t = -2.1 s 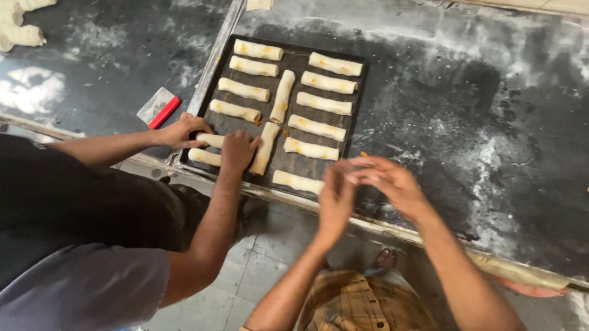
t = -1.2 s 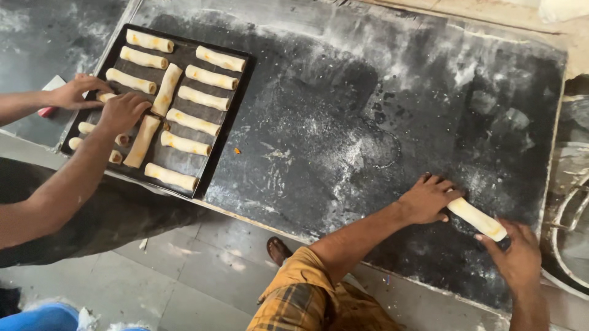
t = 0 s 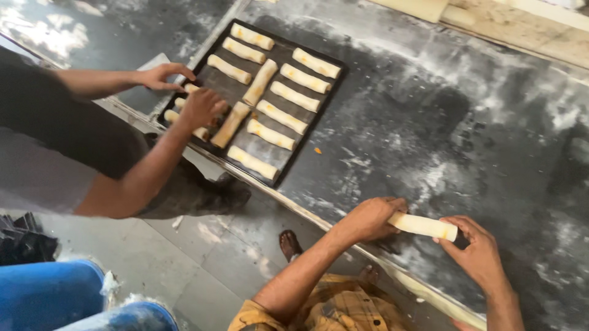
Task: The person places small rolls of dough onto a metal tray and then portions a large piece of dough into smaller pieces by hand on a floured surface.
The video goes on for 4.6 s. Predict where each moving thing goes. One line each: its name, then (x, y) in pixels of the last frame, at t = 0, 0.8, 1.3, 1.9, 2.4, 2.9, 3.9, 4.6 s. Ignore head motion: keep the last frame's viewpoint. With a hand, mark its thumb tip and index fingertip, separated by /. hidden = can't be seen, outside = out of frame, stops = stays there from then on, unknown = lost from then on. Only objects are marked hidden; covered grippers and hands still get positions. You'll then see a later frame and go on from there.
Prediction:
filled dough roll: (423, 226) (255, 102) (214, 66) (207, 71) stops
flat folded dough piece: outside outside outside hidden hidden hidden outside (265, 47)
filled dough roll: (260, 82) (260, 82) (260, 82) (260, 82) (260, 82) (258, 87) (254, 76) (247, 81)
left hand: (396, 231)/(403, 212) (246, 111)/(251, 91) (205, 66)/(213, 56) (217, 134)/(214, 114) (220, 128)/(215, 109) (246, 100)/(245, 95) (248, 90)/(246, 81) (246, 88)/(241, 75)
right hand: (437, 240)/(441, 220) (264, 116)/(267, 98) (228, 86)/(234, 70) (231, 109)/(221, 102) (244, 112)/(233, 102) (269, 87)/(260, 81) (291, 5)/(308, 3) (278, 57)/(270, 50)

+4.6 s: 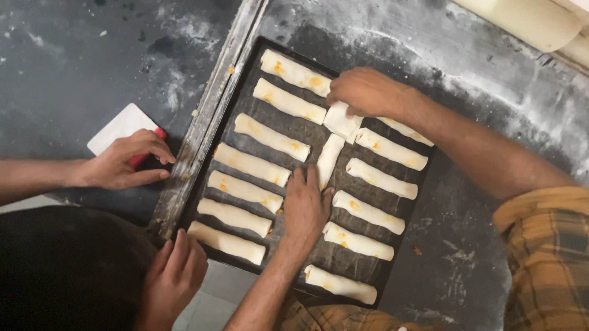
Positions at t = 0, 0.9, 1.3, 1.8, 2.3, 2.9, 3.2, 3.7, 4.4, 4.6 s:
flat folded dough piece: (342, 120) (346, 137) (346, 137) (346, 137) (346, 137) hidden hidden hidden hidden hidden
left hand: (333, 192)/(316, 170) (345, 322)/(322, 284) outside/(264, 299) outside/(160, 290) (11, 244)/outside outside outside outside outside outside
right hand: (347, 118)/(330, 105) (386, 284)/(385, 273) outside/(281, 292) outside/(177, 261) (46, 233)/(37, 176) outside outside outside outside outside

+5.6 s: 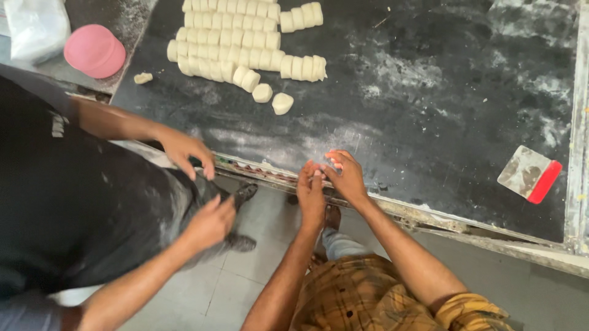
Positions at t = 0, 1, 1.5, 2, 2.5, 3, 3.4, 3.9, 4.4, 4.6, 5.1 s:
small dough slice: (283, 103) (264, 101) (316, 113) (398, 78) (392, 63) (397, 71) stops
small dough slice: (262, 93) (257, 105) (298, 117) (378, 83) (380, 63) stops
small dough slice: hidden hidden hidden hidden hidden hidden (314, 84) (357, 53) (387, 51) stops
small dough slice: (318, 68) (318, 68) (318, 68) (318, 68) (318, 68) (309, 84) (333, 88) (405, 83) (404, 54) stops
small dough slice: hidden hidden hidden hidden hidden hidden hidden (319, 69) (319, 69) (315, 73) (306, 83)
left hand: (317, 172)/(311, 160) (258, 124)/(255, 95) (300, 127)/(303, 104) (381, 92)/(382, 70) (375, 86)/(382, 58) (301, 104)/(306, 68) (319, 98)/(321, 71) (360, 67)/(361, 44) (385, 61)/(386, 41) (390, 50)/(389, 31) (279, 96)/(282, 72)
right hand: (323, 166)/(326, 154) (268, 131)/(286, 108) (316, 130)/(329, 113) (393, 95)/(403, 77) (376, 90)/(397, 60) (310, 105)/(309, 73) (322, 102)/(341, 82) (389, 96)/(409, 78) (394, 62)/(409, 51) (391, 60)/(407, 49) (306, 119)/(324, 96)

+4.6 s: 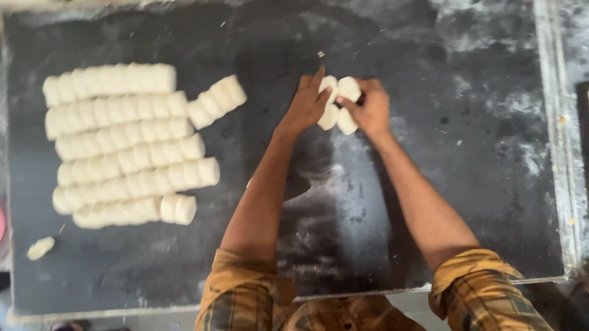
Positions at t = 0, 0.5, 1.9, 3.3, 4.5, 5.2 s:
small dough slice: (259, 189) (252, 196) (373, 115) (375, 122) stops
small dough slice: (236, 90) (236, 90) (236, 90) (311, 149) (375, 92) (375, 92)
small dough slice: hidden hidden (226, 98) (243, 141) (329, 149) (307, 86)
small dough slice: hidden hidden (214, 105) (230, 140) (295, 151) (276, 133)
left hand: (332, 89)/(324, 65) (222, 196)/(215, 169) (315, 130)/(315, 97) (240, 150)/(232, 116) (304, 153)/(307, 145) (288, 133)/(273, 129)
right hand: (336, 98)/(350, 80) (263, 201)/(276, 167) (369, 128)/(370, 101) (308, 164)/(312, 132) (319, 164)/(323, 136) (287, 87)/(302, 29)

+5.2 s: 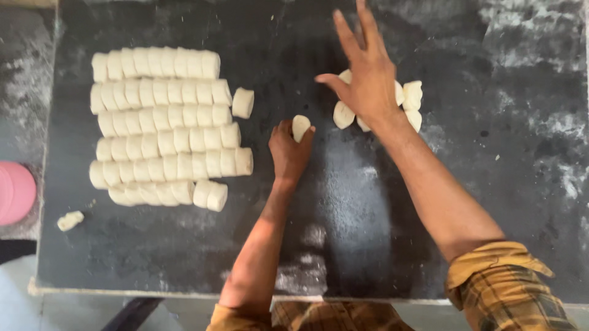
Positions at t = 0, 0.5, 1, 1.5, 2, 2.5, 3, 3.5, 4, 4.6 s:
small dough slice: (301, 128) (311, 117) (302, 125) stops
small dough slice: (201, 193) (201, 193) hidden hidden hidden hidden (235, 194) (293, 98) (304, 89) (300, 89)
small dough slice: (216, 196) (216, 196) hidden hidden hidden (222, 195) (267, 168) (434, 112) (413, 94) (416, 98)
left hand: (313, 129)/(298, 124) (312, 123)/(288, 108) (246, 198)/(223, 170) (201, 217)/(197, 199) (236, 200)/(233, 181) (226, 205)/(219, 180) (236, 181)/(235, 166) (296, 107)/(302, 83) (304, 77)/(300, 57) (251, 180)/(244, 150)
right hand: (319, 81)/(341, 24) (167, 186)/(110, 144) (20, 311)/outside outside outside outside (257, 183)/(263, 154) (424, 124)/(437, 94) (407, 107)/(425, 77) (251, 114)/(247, 83)

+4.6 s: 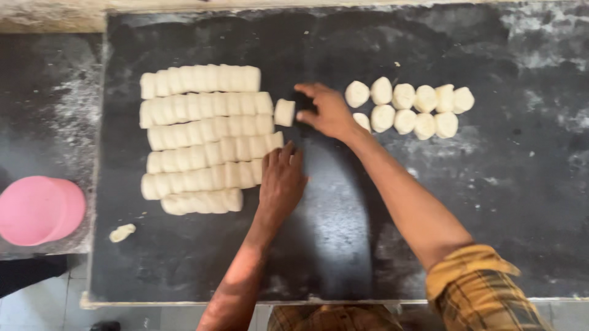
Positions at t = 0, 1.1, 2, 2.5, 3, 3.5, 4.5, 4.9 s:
small dough slice: (284, 112) (465, 134) (460, 122) stops
small dough slice: hidden (410, 167) (370, 141) stops
small dough slice: (311, 161) (311, 161) (311, 161) (277, 171) (372, 190) (425, 153) (407, 145) (407, 145)
small dough slice: (275, 143) (275, 143) (275, 143) (266, 148) (274, 144) (404, 149) (389, 141) (389, 141)
left hand: (304, 179)/(299, 151) (415, 181)/(418, 152) (368, 169)/(365, 134) (270, 169)/(269, 137) (278, 150)/(274, 132) (397, 159)/(403, 138) (227, 219)/(216, 188) (225, 223)/(222, 204)
right hand: (302, 119)/(299, 90) (454, 146)/(463, 121) (429, 176)/(439, 162) (286, 179)/(287, 153) (363, 199)/(370, 174) (403, 165)/(412, 143) (243, 211)/(241, 180) (242, 217)/(247, 197)

